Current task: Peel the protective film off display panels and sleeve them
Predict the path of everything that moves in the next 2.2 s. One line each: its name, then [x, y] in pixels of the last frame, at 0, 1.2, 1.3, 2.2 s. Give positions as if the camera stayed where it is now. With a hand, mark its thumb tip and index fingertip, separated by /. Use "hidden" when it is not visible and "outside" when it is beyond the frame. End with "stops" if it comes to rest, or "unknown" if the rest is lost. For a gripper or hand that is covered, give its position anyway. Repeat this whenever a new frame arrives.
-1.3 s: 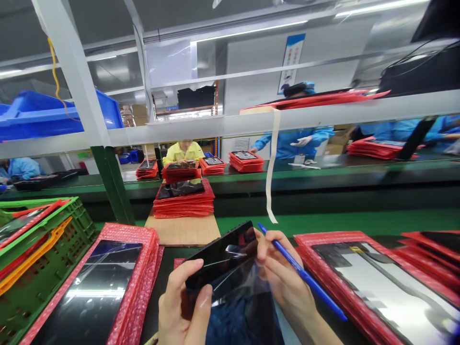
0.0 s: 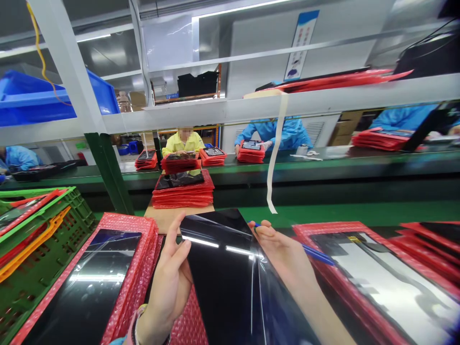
black display panel with clear film: [237, 283] [211, 310] [208, 311] [149, 302]
red bubble-wrap sleeve: [190, 321] [190, 321] [175, 328] [200, 312]
blue pen: [305, 250] [252, 284] [245, 285] [276, 313]
left hand: [188, 234]/[180, 214] [178, 290]/[164, 272] [175, 295]/[164, 277] [123, 279]/[115, 255]
right hand: [263, 232]/[270, 226] [233, 267]/[238, 266] [226, 273]/[230, 266] [246, 289]/[245, 276]

